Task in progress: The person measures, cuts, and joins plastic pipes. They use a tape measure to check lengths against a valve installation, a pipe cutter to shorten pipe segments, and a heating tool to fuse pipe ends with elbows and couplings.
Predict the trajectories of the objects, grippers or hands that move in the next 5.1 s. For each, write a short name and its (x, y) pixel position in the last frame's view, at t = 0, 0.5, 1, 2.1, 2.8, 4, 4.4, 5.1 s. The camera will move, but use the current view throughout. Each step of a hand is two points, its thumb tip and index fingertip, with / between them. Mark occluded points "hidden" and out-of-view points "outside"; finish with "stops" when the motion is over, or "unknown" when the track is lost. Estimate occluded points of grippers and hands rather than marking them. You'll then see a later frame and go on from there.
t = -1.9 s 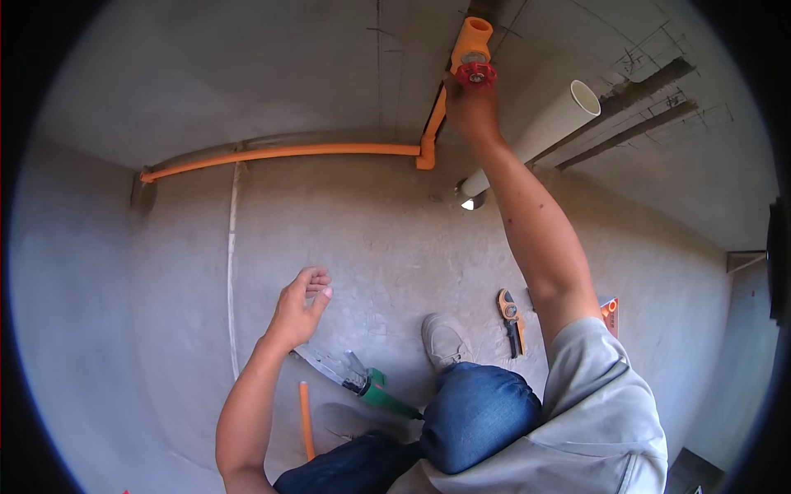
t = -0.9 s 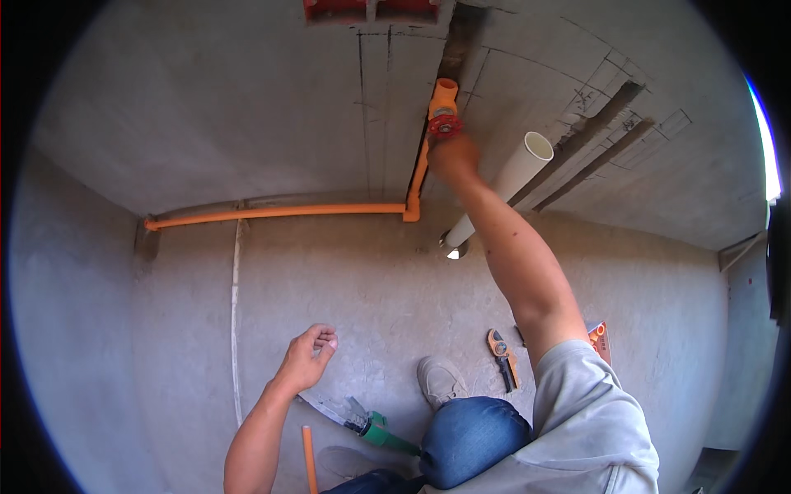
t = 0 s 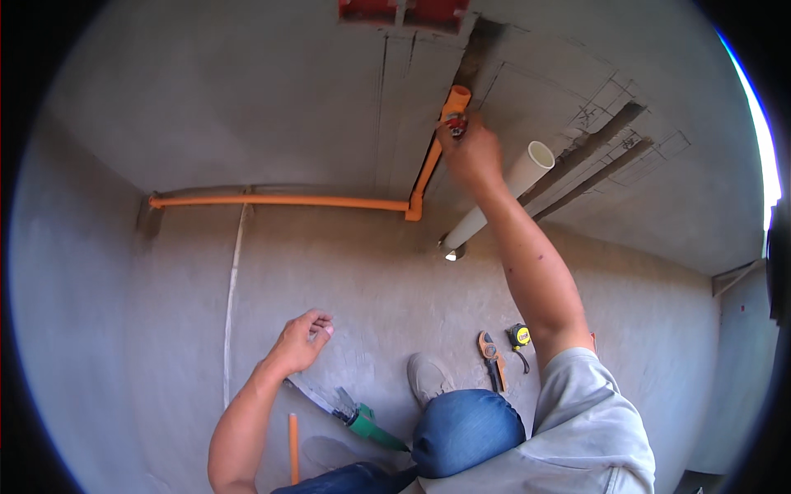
green-handled pipe welding tool: (353, 419) (353, 419) (353, 419) (363, 404) (350, 377) (346, 382) stops
left hand: (330, 325)/(327, 316) (316, 314)/(312, 305) (238, 276)/(235, 268) (408, 435)/(411, 430) (392, 416)/(394, 411) (341, 452)/(337, 447) (304, 378)/(308, 360) (417, 260)/(404, 252)
right hand: (441, 123)/(466, 117) (441, 117)/(463, 108) (396, 222)/(402, 198) (411, 386)/(417, 380) (432, 372)/(436, 363) (477, 294)/(473, 283) (582, 313)/(582, 295) (563, 372)/(566, 357)

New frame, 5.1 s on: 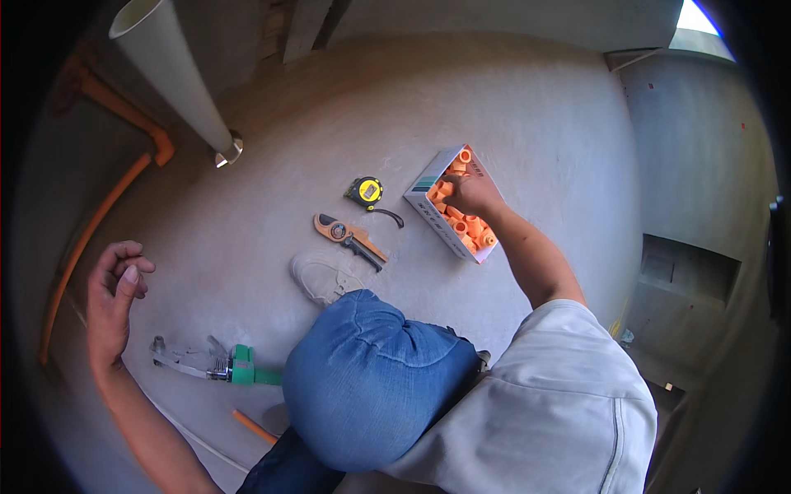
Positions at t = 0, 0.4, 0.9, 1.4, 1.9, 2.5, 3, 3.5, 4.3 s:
orange elbow fitting: hidden hidden hidden hidden (193, 182) (47, 157) hidden hidden hidden
left hand: (140, 262)/(140, 246) (177, 238)/(176, 229) (164, 241)/(166, 233) (173, 238)/(172, 225) (175, 222)/(170, 153) (43, 204)/(57, 162) (73, 209)/(78, 188) unknown
right hand: (452, 203)/(447, 182) (436, 189)/(437, 183) (460, 211)/(468, 214) (454, 198)/(462, 201) (208, 150)/(231, 179) unknown

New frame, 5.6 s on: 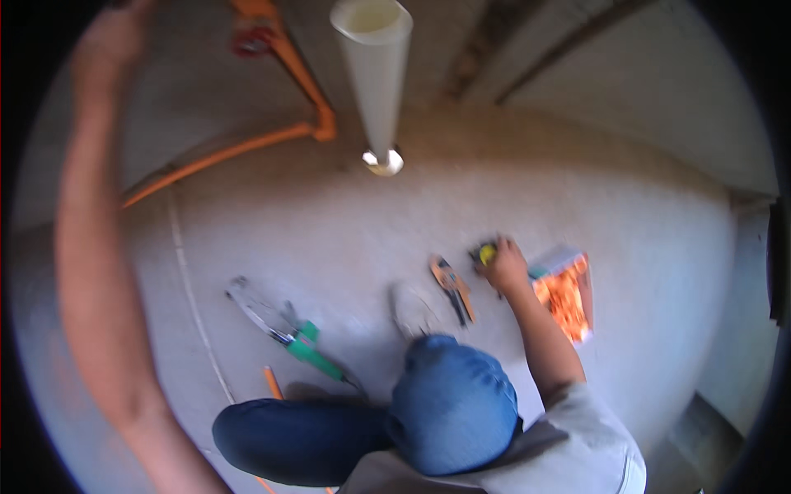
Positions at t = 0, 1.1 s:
yellow and black tape measure: (486, 253) (412, 299)
right hand: (489, 266)/(505, 242) (405, 318)/(391, 274)

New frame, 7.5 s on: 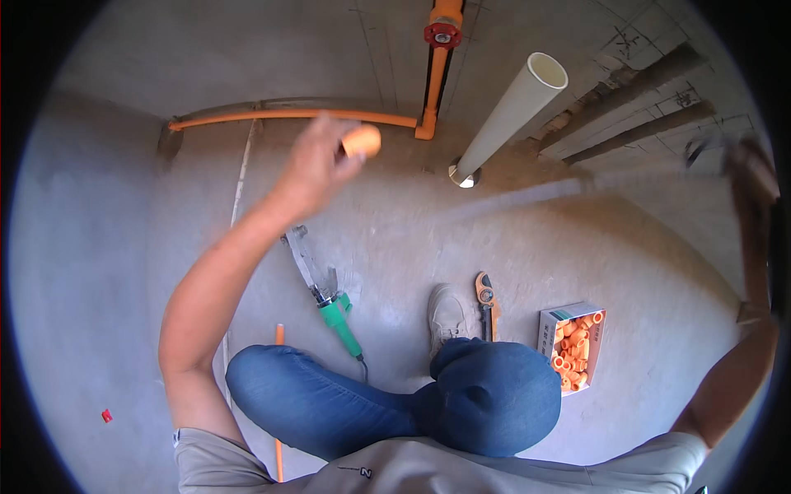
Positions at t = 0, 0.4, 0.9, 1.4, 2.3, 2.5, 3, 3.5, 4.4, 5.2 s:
orange elbow fitting: (362, 142) (418, 254) (413, 265) stops
yellow and black tape measure: (737, 158) (551, 334) (481, 301) (371, 284) (232, 355) (232, 357) (232, 350) (230, 354) stops
long orange plastic pipe: (279, 338) (279, 338) (279, 338) (274, 376) (218, 304) (216, 295) (219, 285) (222, 287) stops
left hand: (361, 154)/(359, 126) (405, 258)/(414, 243) (391, 248)/(396, 237) (285, 333)/(276, 332) (218, 301)/(225, 312) (216, 291)/(226, 303) (218, 278)/(232, 289) (222, 276)/(235, 288) (228, 281)/(244, 285) (229, 281)/(243, 286)
right hand: (736, 167)/(724, 164) (545, 313)/(543, 320) (478, 272)/(471, 280) (359, 252)/(366, 268) (237, 326)/(235, 336) (237, 332)/(234, 341) (238, 324)/(235, 333) stops

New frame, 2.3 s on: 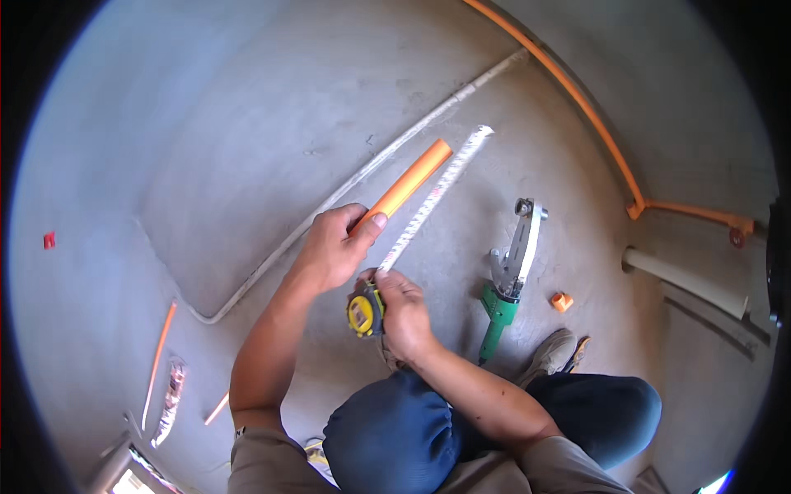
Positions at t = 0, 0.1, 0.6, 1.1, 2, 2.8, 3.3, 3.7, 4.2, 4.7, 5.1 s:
yellow and black tape measure: (365, 312) (358, 313) (367, 303) (365, 310) (360, 313) (359, 314) (359, 313) (359, 312) (360, 310) (430, 259) (607, 231)
long orange plastic pipe: (373, 219) (391, 209) (418, 202) (427, 211) (434, 209) (434, 209) (435, 209) (435, 208) (438, 205) (407, 208) (414, 226)
left hand: (380, 215)/(368, 233) (397, 203)/(388, 226) (420, 191)/(416, 214) (431, 194)/(431, 220) (430, 206)/(439, 223) (428, 204)/(435, 222) (429, 202)/(434, 222) (428, 203)/(434, 222) (427, 202)/(429, 224) (399, 178)/(403, 197) (409, 193)/(409, 210)

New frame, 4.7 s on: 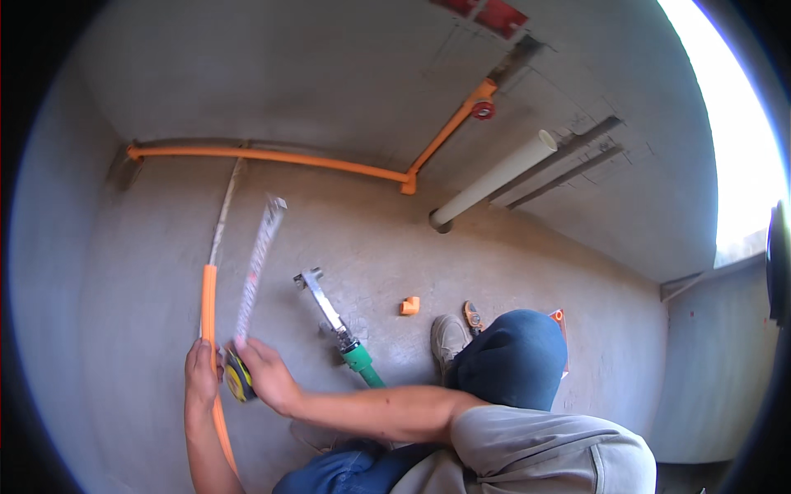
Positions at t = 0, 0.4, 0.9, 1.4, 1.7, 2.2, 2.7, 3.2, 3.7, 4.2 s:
yellow and black tape measure: (239, 377) (344, 246) (373, 258) (372, 268) stops
orange and black pipe cutter: (473, 319) (473, 319) (473, 319) (473, 319) (473, 319) (468, 332) (462, 292) (244, 359) (257, 388) (255, 394)
long orange plastic pipe: (209, 356) (226, 360) (263, 369) (271, 380) (263, 382) (258, 386) (262, 389) (226, 398) (226, 399) (236, 404)
left hand: (203, 337)/(217, 346) (222, 340)/(232, 350) (257, 357)/(267, 366) (266, 360)/(276, 367) (255, 371)/(265, 375) (255, 376)/(261, 375) (259, 379)/(268, 385) (224, 395)/(239, 407) (225, 393)/(235, 404) (234, 395)/(241, 401)
right hand: (234, 336)/(221, 346) (314, 223)/(326, 215) (368, 279)/(360, 269) (427, 299)/(424, 281) (466, 298)/(465, 283) (472, 346)/(482, 336) (471, 307)/(469, 297) (280, 352)/(308, 351) (299, 392)/(289, 377) (295, 395)/(277, 372)

